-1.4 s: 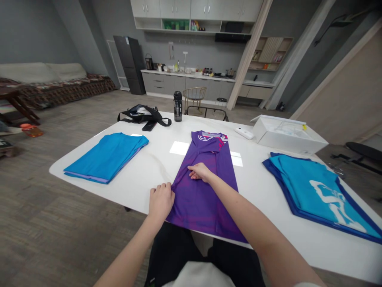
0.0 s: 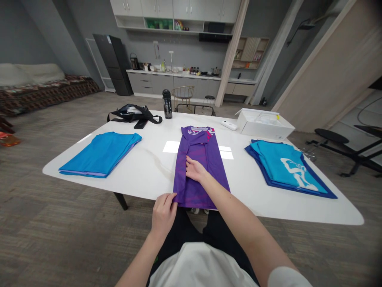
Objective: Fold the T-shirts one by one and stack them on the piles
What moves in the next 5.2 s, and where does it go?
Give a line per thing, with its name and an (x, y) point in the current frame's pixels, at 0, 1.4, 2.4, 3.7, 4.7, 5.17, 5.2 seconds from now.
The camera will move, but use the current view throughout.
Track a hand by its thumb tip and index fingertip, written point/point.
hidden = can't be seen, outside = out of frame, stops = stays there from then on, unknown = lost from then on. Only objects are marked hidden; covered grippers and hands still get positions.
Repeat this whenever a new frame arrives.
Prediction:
left hand: (172, 201)/(177, 195) (189, 204)/(193, 201) (177, 207)/(182, 202) (187, 138)/(185, 131) (192, 136)/(189, 133) (193, 133)/(189, 128) (194, 133)/(189, 128)
right hand: (186, 158)/(185, 159) (192, 153)/(189, 149) (192, 158)/(193, 151) (206, 134)/(207, 132) (210, 129)/(210, 130) stops

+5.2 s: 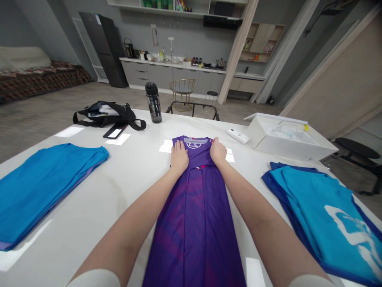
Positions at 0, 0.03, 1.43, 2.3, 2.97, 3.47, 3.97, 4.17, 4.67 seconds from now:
dark purple T-shirt: (196, 201) (196, 201) (195, 221) (197, 237) (204, 230) (201, 187) (195, 165) stops
left hand: (186, 150)/(181, 142) (187, 150)/(181, 141) (196, 243)/(192, 215) outside outside (194, 163)/(199, 161) (189, 135)/(189, 136) (183, 138)/(185, 137) (195, 147)/(195, 141)
right hand: (213, 143)/(214, 143) (213, 143)/(214, 143) (202, 235)/(205, 210) outside outside (221, 169)/(214, 168) (206, 139)/(203, 138) (208, 141)/(205, 140) (202, 143)/(203, 138)

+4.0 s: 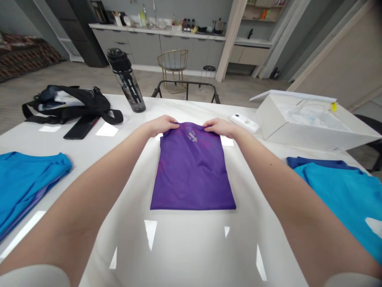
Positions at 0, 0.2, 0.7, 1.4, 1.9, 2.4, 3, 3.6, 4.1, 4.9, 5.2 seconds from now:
dark purple T-shirt: (192, 167) (193, 168) (193, 168) (193, 167) (193, 167) (193, 167) (193, 167) (192, 174) (193, 174) (214, 201) hidden
left hand: (181, 129)/(181, 130) (174, 132)/(176, 129) (191, 144)/(190, 135) (190, 154)/(186, 143) (191, 181)/(188, 165) (188, 204)/(184, 182) (175, 255)/(167, 220) (164, 170)/(164, 157) (175, 144)/(168, 142) (191, 190)/(186, 164) unknown
right hand: (205, 132)/(201, 131) (207, 133)/(203, 132) (199, 139)/(200, 131) (202, 152)/(208, 142) (201, 179)/(205, 164) (208, 205)/(212, 184) (224, 251)/(229, 218) (224, 174)/(227, 165) (208, 146)/(214, 147) (324, 200)/(289, 176) unknown

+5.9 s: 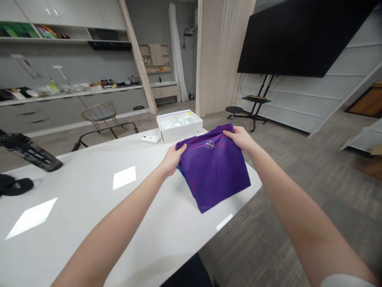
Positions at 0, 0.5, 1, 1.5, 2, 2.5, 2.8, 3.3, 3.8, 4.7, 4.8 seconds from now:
dark purple T-shirt: (214, 167) (205, 159) (202, 161) (196, 167) stops
blue T-shirt with PEAK logo: outside outside outside outside outside outside outside outside outside (111, 239) (114, 239)
left hand: (189, 143)/(189, 144) (183, 142)/(183, 141) (199, 153)/(197, 147) (207, 191)/(207, 179) (87, 245)/(98, 232) outside outside outside outside (99, 222)/(109, 212) (90, 227)/(103, 215)
right hand: (221, 131)/(220, 130) (205, 134)/(206, 133) (201, 149)/(200, 145) (212, 177)/(210, 167) (97, 237)/(100, 241) outside outside outside outside (112, 259)/(95, 257) (109, 258)/(90, 259)

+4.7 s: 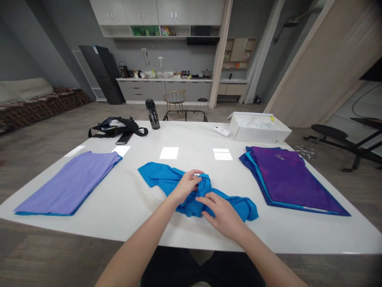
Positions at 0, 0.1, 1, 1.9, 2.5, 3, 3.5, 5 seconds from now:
blue T-shirt with PEAK logo: (197, 194) (197, 195) (196, 191) (204, 189) (197, 174) (186, 163) hidden (180, 218)
left hand: (203, 178)/(204, 174) (198, 178)/(201, 174) (179, 170)/(181, 172) (184, 180)/(185, 170) (171, 132)/(173, 132) (146, 87)/(147, 88) unknown
right hand: (209, 208)/(200, 199) (202, 205)/(192, 198) (213, 184)/(209, 176) (216, 154)/(218, 159) (220, 141)/(220, 138) (223, 117)/(225, 120) unknown

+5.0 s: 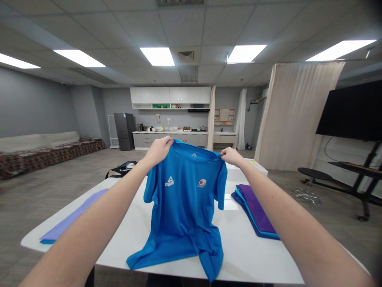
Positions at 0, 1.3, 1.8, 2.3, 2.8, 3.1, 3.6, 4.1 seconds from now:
blue T-shirt with PEAK logo: (184, 207) (188, 196) (191, 209) (191, 215) (191, 220) (190, 221) (191, 220) (187, 219)
left hand: (173, 141)/(174, 144) (152, 98)/(147, 102) (176, 165)/(173, 167) (178, 173)/(176, 175) (163, 182)/(160, 185) (158, 179)/(156, 182) (157, 183)/(153, 185) (159, 185)/(156, 185)
right hand: (223, 160)/(221, 159) (241, 114)/(242, 114) (204, 165)/(206, 165) (201, 175)/(203, 175) (217, 184)/(218, 185) (214, 186)/(217, 184) (216, 184)/(217, 182) (200, 188)/(202, 186)

